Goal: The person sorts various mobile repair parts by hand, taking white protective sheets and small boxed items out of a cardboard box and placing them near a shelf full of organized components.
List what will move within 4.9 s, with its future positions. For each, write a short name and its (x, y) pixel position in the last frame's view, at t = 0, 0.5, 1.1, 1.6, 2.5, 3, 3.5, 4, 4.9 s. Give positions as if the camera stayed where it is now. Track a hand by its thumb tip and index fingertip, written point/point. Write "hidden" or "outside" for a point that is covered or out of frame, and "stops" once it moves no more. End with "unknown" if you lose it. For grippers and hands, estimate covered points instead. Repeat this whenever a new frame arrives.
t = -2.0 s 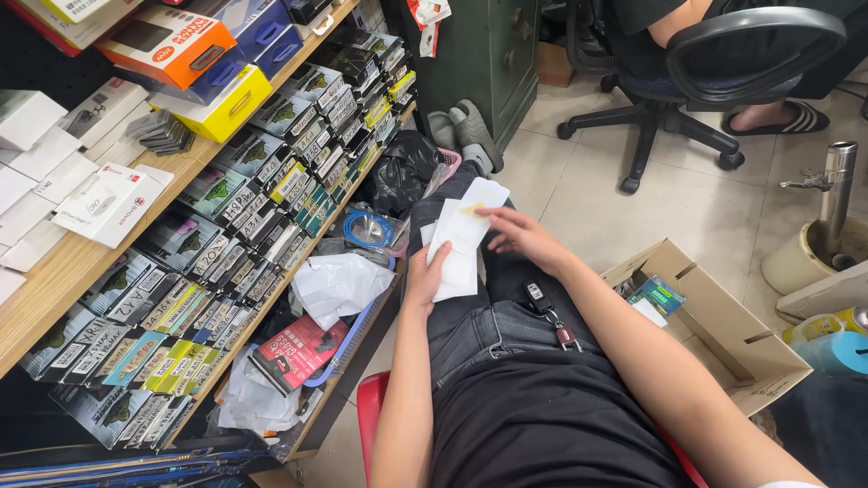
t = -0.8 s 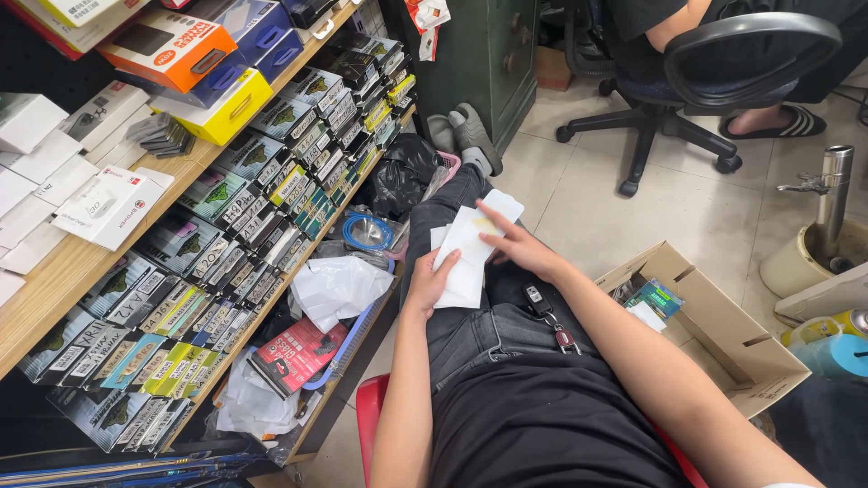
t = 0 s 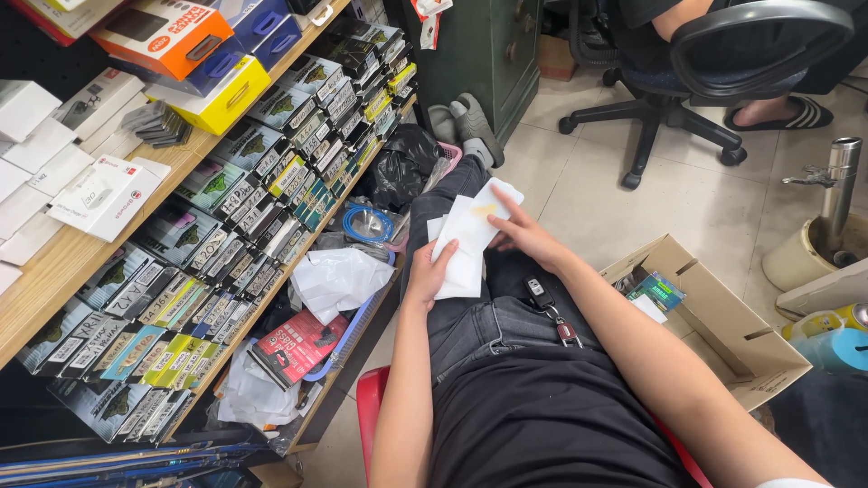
white paper sleeve: (460, 236) (459, 234) (452, 234) (458, 234) (464, 242) (472, 265) (470, 267) stops
screen protector with yellow logo: (490, 210) (486, 208) (474, 204) (484, 209) (487, 208) (475, 227) (513, 185) (497, 191) (474, 220)
white paper sleeve: (461, 278) (460, 277) (461, 274) (461, 276) (462, 289) (445, 242) (440, 237) (440, 234) (446, 227)
right hand: (490, 218)/(490, 190) (494, 214)/(494, 186) (474, 254)/(457, 245) (488, 223)/(486, 198) (489, 218)/(488, 213) (478, 228)/(474, 228) (519, 190)/(519, 184) (506, 196)/(502, 191) (486, 229)/(482, 209)

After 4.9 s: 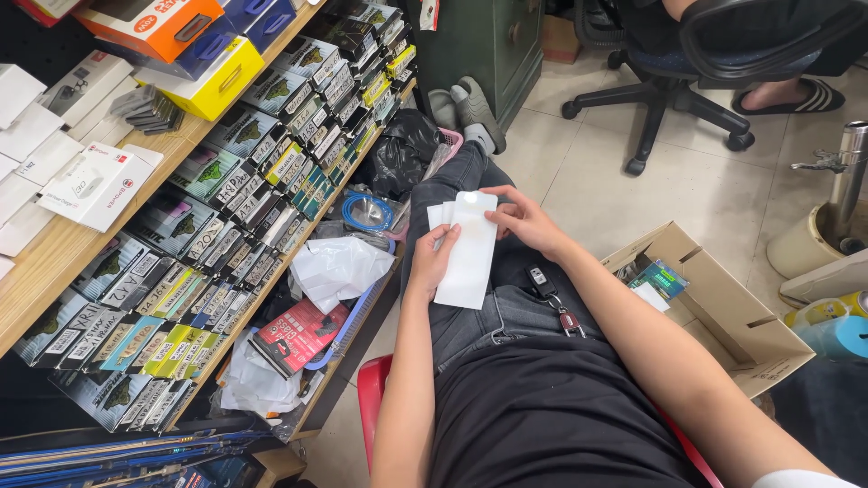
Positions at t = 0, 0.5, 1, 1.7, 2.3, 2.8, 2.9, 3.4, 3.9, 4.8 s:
white paper sleeve: (467, 258) (465, 253) (630, 185) (638, 311) (645, 300) stops
white paper sleeve: (446, 214) (446, 211) (461, 244) (465, 246) (468, 245) (480, 250) (481, 249) (482, 237) (480, 239) (477, 232)
white paper sleeve: (434, 216) (432, 216) (434, 222) (438, 222) (438, 221) (450, 235) (449, 234) (457, 254) stops
left hand: (460, 225)/(463, 238) (449, 219)/(464, 229) (447, 225)/(464, 224) (451, 226)/(468, 225) (458, 240)/(467, 226) (475, 242)/(472, 225) stops
right hand: (488, 216)/(483, 196) (485, 223)/(479, 214) (665, 173)/(666, 172) (656, 319)/(663, 315) (610, 180)/(606, 177) (492, 211)/(491, 202) (496, 211)/(494, 200) (503, 196)/(497, 207) (502, 198)/(496, 203) (518, 180)/(513, 189)

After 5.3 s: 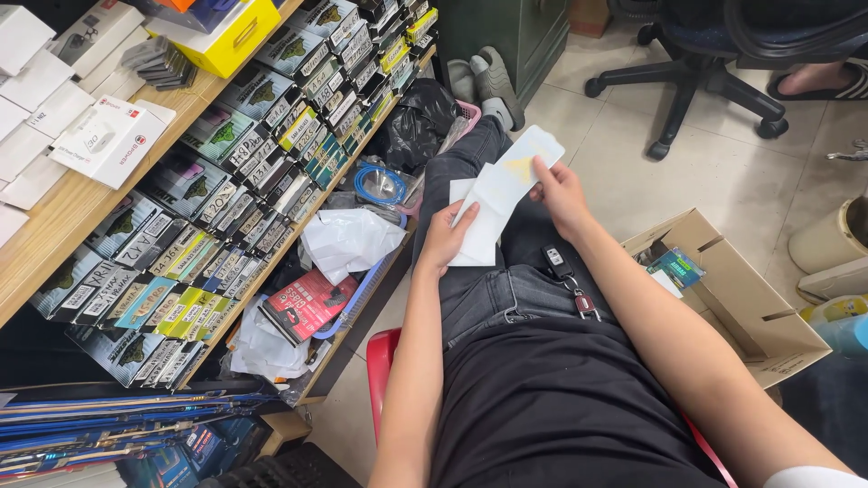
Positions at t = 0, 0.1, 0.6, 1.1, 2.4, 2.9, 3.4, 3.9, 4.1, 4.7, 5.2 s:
white paper sleeve: (490, 206) (492, 204) (481, 204) (486, 202) (486, 207) (484, 210) (479, 204) (477, 203) (470, 197) (473, 202) (480, 210)
screen protector with yellow logo: (526, 161) (519, 168) (504, 167) (512, 166) (515, 168) (509, 171) (505, 166) (505, 164) (491, 160) (499, 164) (504, 169)
right hand: (533, 154)/(529, 168) (522, 160)/(520, 175) (510, 184)/(503, 160) (518, 168)/(515, 145) (498, 186)/(491, 162) (485, 212)/(470, 192) (481, 219)/(467, 196) (501, 191)/(494, 166) (486, 220)/(472, 211) (499, 194)/(488, 168) (522, 166)/(528, 137)

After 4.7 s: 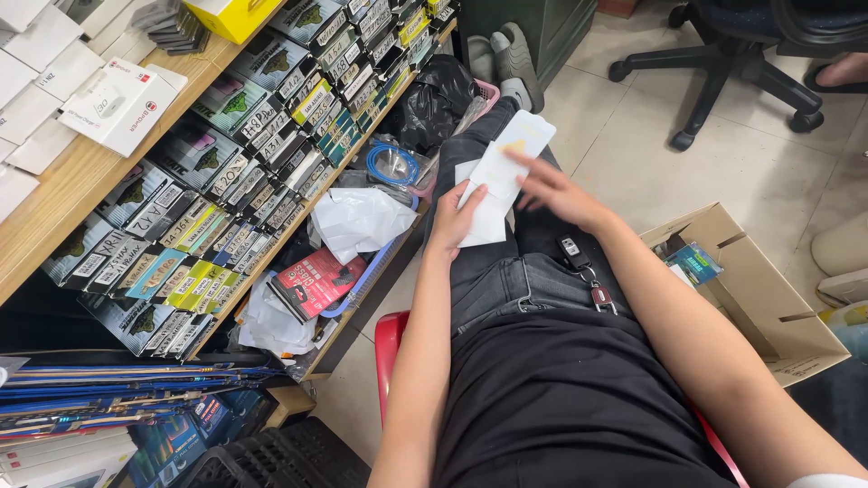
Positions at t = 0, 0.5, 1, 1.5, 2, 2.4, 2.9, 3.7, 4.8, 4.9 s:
white paper sleeve: (490, 186) (497, 194) (496, 206) (496, 201) (499, 191) (488, 186) (484, 192) (494, 200) (508, 193) (508, 198)
white paper sleeve: (481, 221) (484, 225) (485, 229) (484, 228) (485, 225) (480, 224) (479, 225) (484, 230) (478, 176) (478, 175)
right hand: (517, 178)/(507, 151) (543, 149)/(551, 120) (508, 185)/(491, 172) (499, 207)/(483, 178) (531, 162)/(540, 130) (511, 190)/(498, 174) (502, 203)/(486, 186) (506, 199)/(494, 165) (540, 152)/(534, 140) (542, 153)/(536, 141)

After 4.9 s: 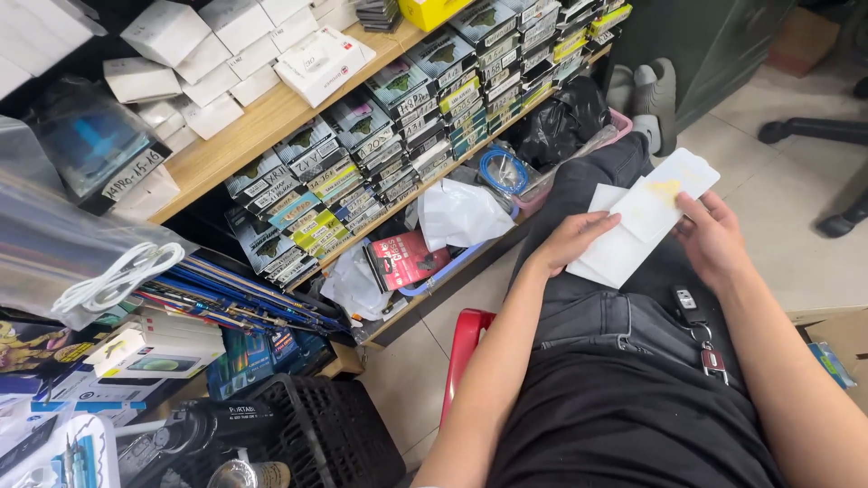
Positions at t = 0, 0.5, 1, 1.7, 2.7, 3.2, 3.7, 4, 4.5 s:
white paper sleeve: (628, 232) (606, 250) (603, 256) (603, 253) (600, 258) (623, 238) (644, 220) (669, 205) outside
screen protector with yellow logo: (673, 187) (647, 200) (685, 190) (701, 175) (647, 206) hidden hidden hidden hidden
white paper sleeve: (602, 201) (598, 204) (599, 207) (602, 202) (599, 207) (595, 208) (595, 244) (596, 241) (599, 236)
left hand: (618, 219)/(621, 216) (607, 211)/(618, 225) (609, 222)/(611, 232) (617, 220)/(615, 225) (619, 224)/(619, 229) (614, 226)/(615, 225) stops
right hand: (680, 196)/(674, 183) (651, 210)/(646, 199) (702, 188)/(701, 186) (713, 179)/(716, 177) (660, 212)/(682, 179) (657, 212)/(659, 194) (679, 199)/(685, 190) (701, 190)/(699, 183) outside

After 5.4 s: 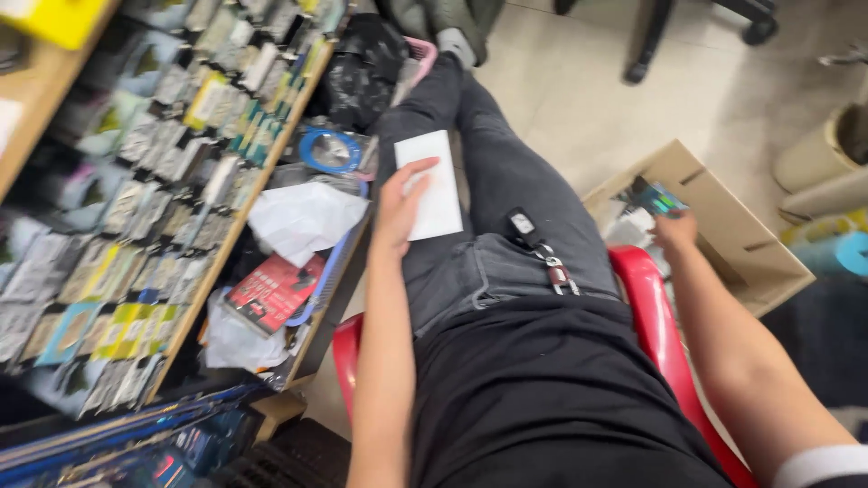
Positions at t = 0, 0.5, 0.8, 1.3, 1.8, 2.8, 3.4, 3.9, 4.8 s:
screen protector with yellow logo: hidden hidden hidden (468, 137) (496, 84) (427, 122) (444, 125) (454, 127) (428, 117)
left hand: (428, 178)/(436, 159) (441, 182)/(403, 131) (441, 181)/(436, 167) (445, 189)/(443, 182) (435, 174)/(435, 176) (413, 167)/(419, 167) (424, 174)/(429, 170) (428, 177)/(432, 170) (414, 170)/(420, 161)
right hand: (654, 217)/(670, 211) (446, 114)/(439, 113) (463, 121)/(453, 133) (477, 104)/(476, 114) (526, 74)/(521, 78) (426, 173)/(406, 162) (420, 186)/(403, 155) (447, 129)/(455, 85) (421, 197)/(400, 162)

